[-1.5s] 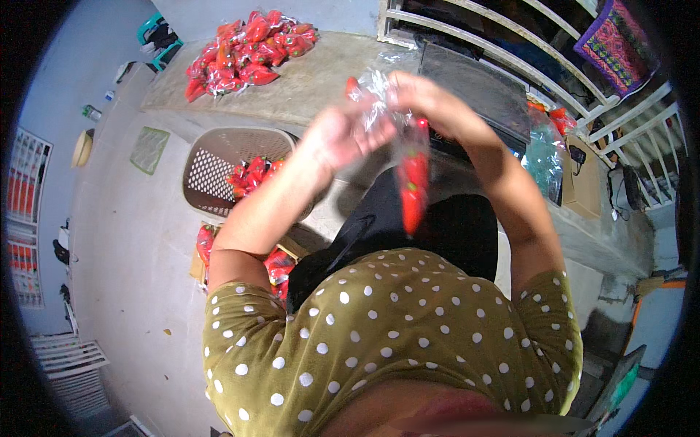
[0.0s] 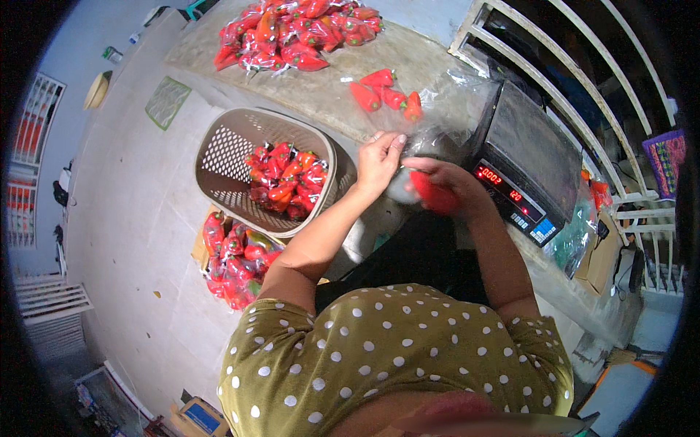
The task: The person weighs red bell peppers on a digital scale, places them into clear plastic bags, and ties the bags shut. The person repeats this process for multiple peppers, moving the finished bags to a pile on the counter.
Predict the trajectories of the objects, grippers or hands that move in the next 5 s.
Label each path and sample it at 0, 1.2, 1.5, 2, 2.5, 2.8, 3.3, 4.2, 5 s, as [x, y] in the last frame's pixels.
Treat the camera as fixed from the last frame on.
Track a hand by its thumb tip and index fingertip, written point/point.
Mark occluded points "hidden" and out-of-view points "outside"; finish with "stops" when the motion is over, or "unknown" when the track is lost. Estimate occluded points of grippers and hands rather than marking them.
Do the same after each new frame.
clear plastic bag of red peppers: [381, 107] [374, 120] [376, 121] [389, 119] [389, 112] [405, 102] [476, 280] [444, 256] [468, 292]
red bell pepper: [433, 192] [377, 114] hidden hidden hidden hidden hidden hidden hidden
left hand: [400, 141]/[401, 140] [409, 186]/[420, 176] [417, 204]/[426, 194] [422, 191]/[431, 182] [392, 49]/[396, 59] outside/[483, 8] [480, 281]/[501, 251] [458, 260]/[463, 245] [482, 269]/[488, 255]
right hand: [438, 173]/[413, 167] [384, 126]/[379, 107] [379, 119]/[377, 110] [401, 117]/[406, 102] [443, 138]/[435, 81] [404, 115]/[435, 68] [482, 165]/[481, 136] [490, 246]/[474, 217] [506, 192]/[482, 173]

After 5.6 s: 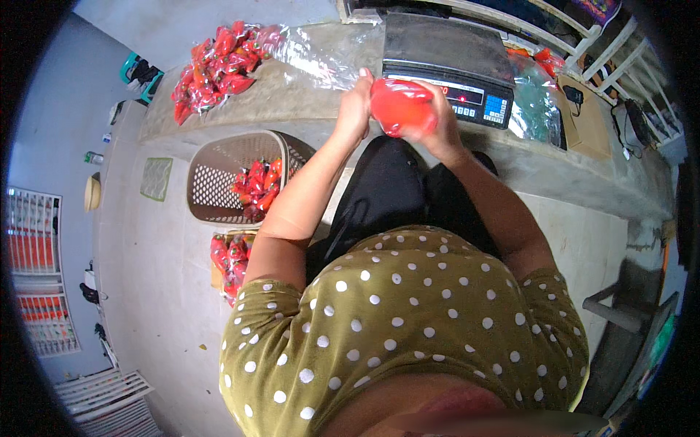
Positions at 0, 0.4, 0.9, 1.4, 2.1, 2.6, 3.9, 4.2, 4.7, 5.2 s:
clear plastic bag of red peppers: [398, 105] [391, 122] [407, 141] [429, 110] [411, 96] [409, 84] [414, 117] [403, 149] [367, 177] [361, 198]
left hand: [366, 73]/[377, 88] [375, 104]/[382, 114] [400, 103]/[395, 100] [399, 90]/[400, 112] [388, 82]/[387, 102] [382, 83]/[380, 87] [415, 73]/[409, 73] [425, 96]/[421, 123] [408, 125]/[388, 154] [413, 165]/[392, 174]
right hand: [407, 122]/[408, 86] [435, 128]/[418, 118] [447, 132]/[408, 157] [436, 135]/[433, 83] [435, 110]/[431, 71] [443, 132]/[420, 121] [443, 86]/[406, 95] [421, 119]/[410, 114] [512, 37]/[509, 44] [440, 141]/[444, 175]

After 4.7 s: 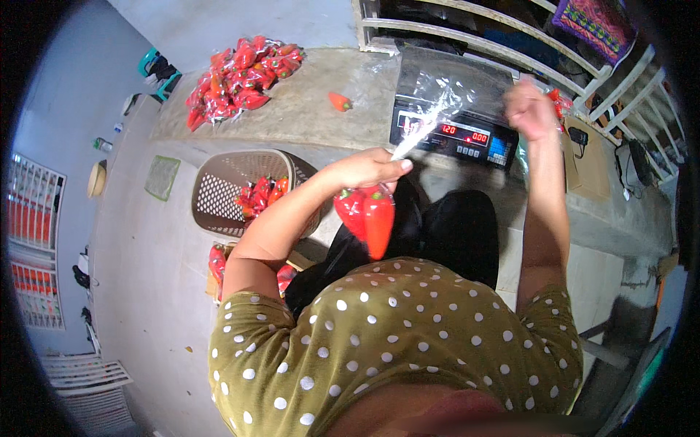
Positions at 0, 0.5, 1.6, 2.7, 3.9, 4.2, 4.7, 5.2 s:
clear plastic bag of red peppers: [367, 213] [360, 234] [470, 155] [469, 117] [492, 106] [444, 71] [457, 36] [439, 90]
left hand: [411, 167]/[390, 192] [411, 207]/[392, 213] [418, 108]/[436, 57] [475, 78]/[471, 50] [449, 86]/[456, 86] [423, 73]/[425, 73] [425, 48]/[427, 50] [435, 62]/[436, 58]
right hand: [520, 84]/[515, 90] [438, 189]/[439, 220] [481, 17]/[496, 29] [479, 30]/[493, 34] [469, 130]/[453, 136] [463, 85]/[457, 94] [454, 74]/[445, 82] [444, 58]/[444, 65]

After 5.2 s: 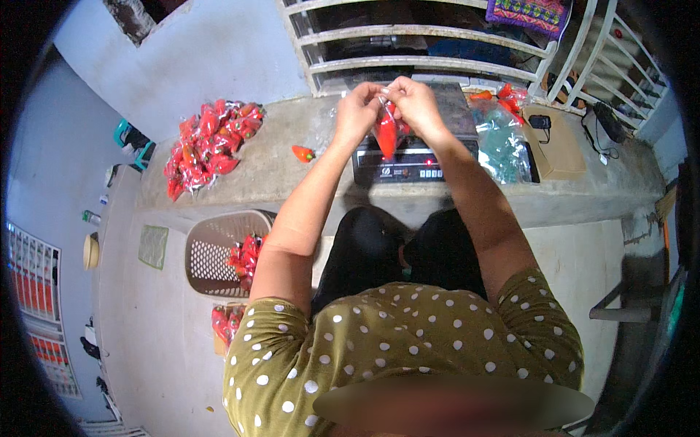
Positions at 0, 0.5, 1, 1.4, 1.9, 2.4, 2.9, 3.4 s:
clear plastic bag of red peppers: [388, 126] [382, 126] [374, 130] [381, 131] [379, 130] [387, 132] [385, 133] [288, 255]
left hand: [379, 99]/[380, 94] [375, 101]/[374, 98] [366, 104]/[365, 109] [373, 104]/[371, 103] [375, 110]/[375, 113] [382, 105]/[386, 109] [372, 112]/[373, 111] [264, 240]/[262, 237]
right hand: [387, 93]/[388, 99] [379, 105]/[380, 101] [374, 107]/[377, 103] [379, 106]/[384, 94] [385, 110]/[386, 102] [388, 111]/[393, 107] [379, 106]/[381, 106] [273, 232]/[274, 228]

